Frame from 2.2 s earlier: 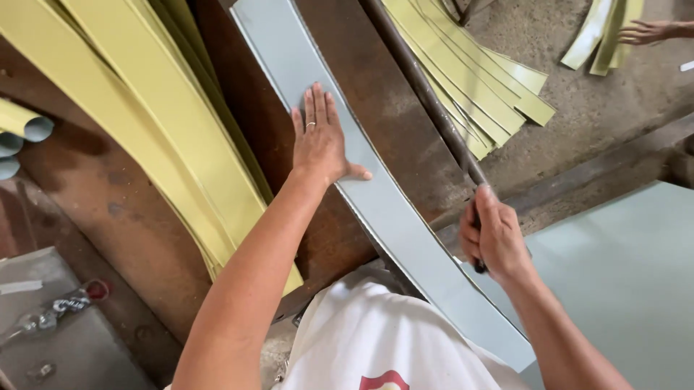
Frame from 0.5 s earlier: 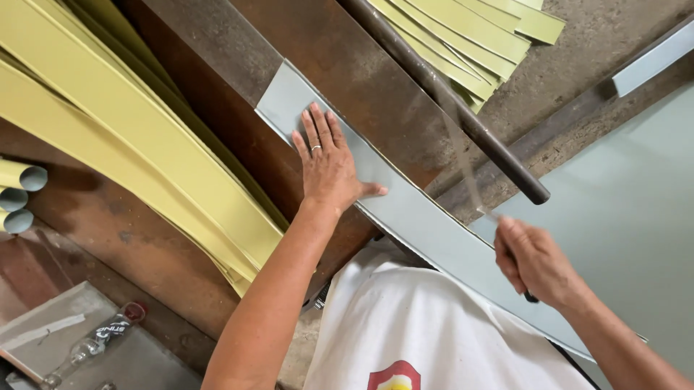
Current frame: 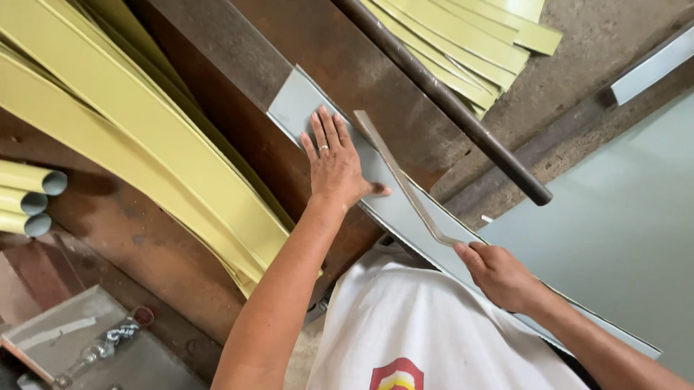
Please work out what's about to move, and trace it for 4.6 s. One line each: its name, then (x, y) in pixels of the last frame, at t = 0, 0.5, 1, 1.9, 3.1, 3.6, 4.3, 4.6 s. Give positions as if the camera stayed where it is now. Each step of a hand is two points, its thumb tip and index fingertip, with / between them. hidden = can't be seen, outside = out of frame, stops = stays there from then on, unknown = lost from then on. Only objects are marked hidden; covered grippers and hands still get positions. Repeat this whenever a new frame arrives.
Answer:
curved grey-blue sheet metal strip: (434, 238) (433, 242) (419, 226) (429, 233) (429, 237) (437, 242) (259, 98) (253, 100)
flat steel beating bar with black handle: (414, 200) (430, 163) (414, 158) (387, 151) (427, 152) (502, 194) (385, 138) (426, 190)
left hand: (387, 195)/(328, 114) (373, 180)/(312, 103) (368, 179)/(306, 102) (362, 179)/(305, 100) (359, 180)/(302, 98) (367, 174)/(315, 105) (330, 178)/(332, 187) (336, 171)/(334, 183)
right hand: (460, 245)/(475, 272) (472, 227)/(488, 247) (475, 185)/(481, 219) (436, 187)/(453, 213) (453, 187)/(454, 206) (505, 256)/(536, 267) (433, 227)/(451, 219) (470, 257)/(491, 263)

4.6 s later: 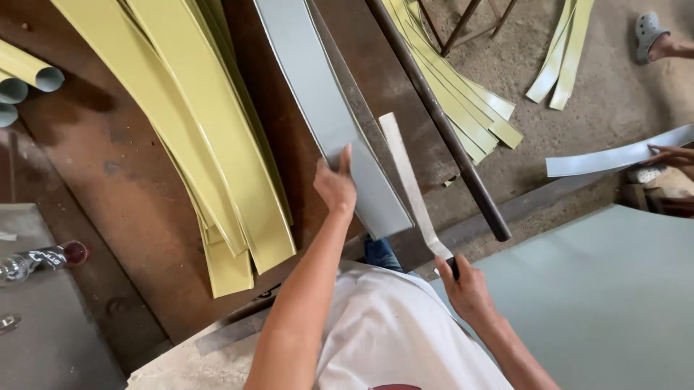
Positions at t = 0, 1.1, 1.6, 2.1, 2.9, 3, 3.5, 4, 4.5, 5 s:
curved grey-blue sheet metal strip: (301, 60) (306, 58) (311, 42) (309, 38) (314, 48) (316, 50) (301, 54) (304, 53) (300, 55) (305, 62)
flat steel beating bar with black handle: (414, 195) (441, 165) (445, 158) (444, 179) (408, 189) (420, 163) (405, 202) (430, 197) (406, 187) (421, 148)
left hand: (348, 147)/(339, 162) (355, 136)/(341, 158) (372, 121)/(313, 121) (372, 125)/(335, 129) (358, 128)/(339, 130) (356, 131)/(340, 134) (353, 136)/(330, 140) (355, 138)/(334, 142) (364, 180)/(321, 122) (366, 184)/(325, 128)
right hand: (439, 262)/(455, 274) (462, 244)/(470, 265) (466, 237)/(471, 260) (467, 243)/(460, 267) (439, 249)/(459, 262) (447, 247)/(467, 263) (429, 267)/(449, 284) (433, 279)/(449, 284) (423, 259)/(439, 272) (431, 237)/(441, 233)

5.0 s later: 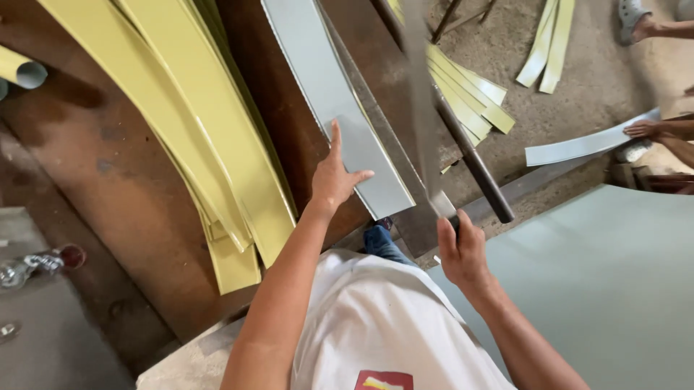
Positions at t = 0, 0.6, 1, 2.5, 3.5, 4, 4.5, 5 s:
curved grey-blue sheet metal strip: (308, 52) (325, 77) (322, 82) (346, 125) (366, 168) (363, 172) (364, 177) (376, 191)
flat steel beating bar with black handle: (426, 135) (409, 169) (445, 120) (402, 128) (438, 132) (409, 144) (397, 169) (408, 128)
left hand: (371, 174)/(329, 119) (390, 195)/(348, 144) (367, 156)/(325, 94) (363, 164)/(319, 103) (356, 147)/(315, 84) (361, 154)/(320, 88) (360, 160)/(320, 96) (375, 183)/(339, 120)
right hand: (441, 222)/(448, 218) (435, 241)/(453, 255) (437, 209)/(439, 217) (423, 206)/(438, 222) (440, 221)/(459, 240) (426, 228)/(444, 244) (421, 234)/(442, 246) (429, 219)/(447, 236)

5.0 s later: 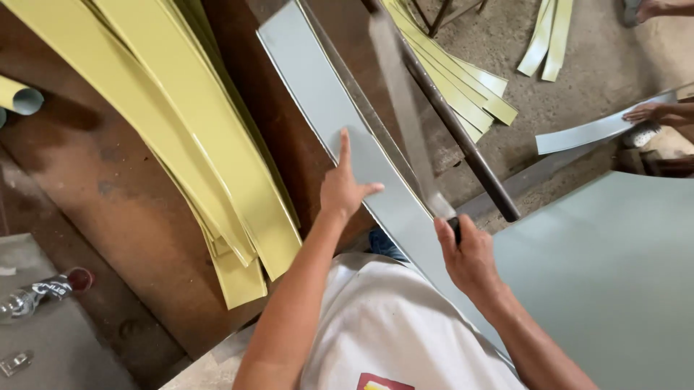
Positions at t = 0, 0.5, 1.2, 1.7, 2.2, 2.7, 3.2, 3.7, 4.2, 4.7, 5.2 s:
curved grey-blue sheet metal strip: (382, 195) (382, 192) (378, 185) (377, 177) (371, 176) (373, 178) (386, 195) (419, 229) (297, 19) (286, 20) (315, 42)
flat steel beating bar with black handle: (412, 130) (446, 120) (401, 107) (365, 117) (359, 57) (338, 57) (454, 173) (476, 123) (416, 152) (417, 172) (421, 175)
left hand: (381, 187)/(341, 125) (384, 192)/(340, 131) (349, 144)/(304, 58) (351, 141)/(305, 57) (350, 144)/(304, 60) (347, 144)/(304, 58) (350, 150)/(308, 64) (329, 244)/(291, 249) (340, 90)/(315, 112) (380, 127)/(367, 103) (402, 154)/(394, 126)
right hand: (438, 223)/(456, 239) (444, 222)/(460, 232) (423, 203)/(444, 219) (391, 172)/(412, 185) (380, 129)/(401, 142) (367, 118)/(387, 133) (449, 248)/(475, 254) (513, 182)/(544, 183) (440, 210)/(450, 221) (441, 223)/(455, 233) (447, 222)/(461, 231)

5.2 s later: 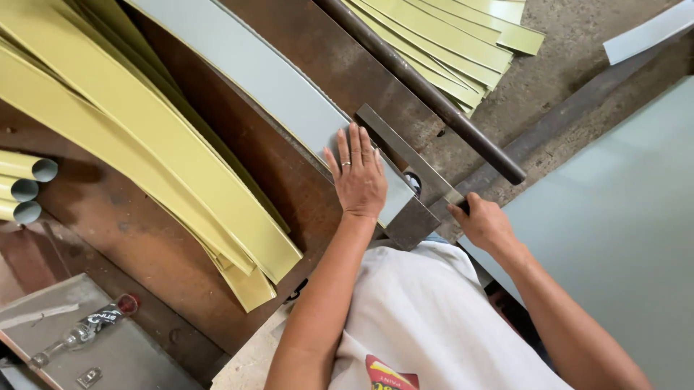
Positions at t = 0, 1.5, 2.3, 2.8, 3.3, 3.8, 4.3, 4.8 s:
curved grey-blue sheet metal strip: (258, 74) (268, 74) (278, 78) (267, 77) (270, 85) (284, 78) stops
flat steel beating bar with black handle: (414, 163) (430, 223) (485, 170) (427, 185) (456, 187) (471, 159) (431, 184) hidden
left hand: (378, 153)/(362, 127) (400, 204)/(358, 140) (404, 202)/(353, 137) (404, 203)/(353, 136) (404, 194)/(349, 131) stops
right hand: (449, 206)/(469, 212) (475, 268)/(493, 287) (492, 212)/(497, 240) (467, 230)/(484, 245) (481, 247)/(502, 260) (495, 206)/(500, 229) (466, 191)/(479, 216) (461, 161)/(473, 186)

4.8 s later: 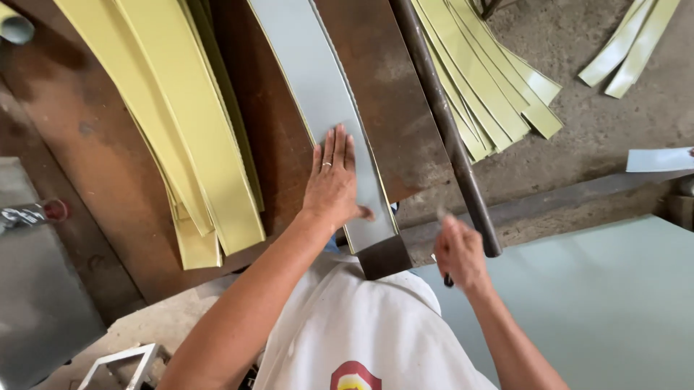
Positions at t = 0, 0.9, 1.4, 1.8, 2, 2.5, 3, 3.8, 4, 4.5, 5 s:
curved grey-blue sheet metal strip: (306, 56) (308, 62) (306, 54) (320, 74) (334, 110) (336, 160) (334, 150) (330, 149) (336, 156) (340, 166) (344, 167)
flat steel beating bar with black handle: hidden hidden (391, 192) (444, 176) (487, 209) (463, 274) (455, 281) (434, 272) (396, 263) (427, 266) (388, 240)
left hand: (373, 223)/(344, 139) (366, 197)/(335, 108) (371, 196)/(337, 104) (393, 224)/(361, 140) (416, 295)/(392, 221) (382, 267)/(363, 177) (381, 271)/(369, 184) (378, 273)/(367, 187) (380, 276)/(369, 187) (371, 267)/(356, 177) (370, 263)/(359, 178)
right hand: (441, 221)/(440, 248) (430, 188)/(429, 202) (426, 231)/(427, 256) (423, 257)/(442, 280) (435, 276)/(460, 296) (417, 329)/(433, 349) (424, 338)/(437, 357) (413, 332)/(410, 355) (410, 324)/(407, 343) (432, 320)/(426, 338) (417, 298)/(419, 323)

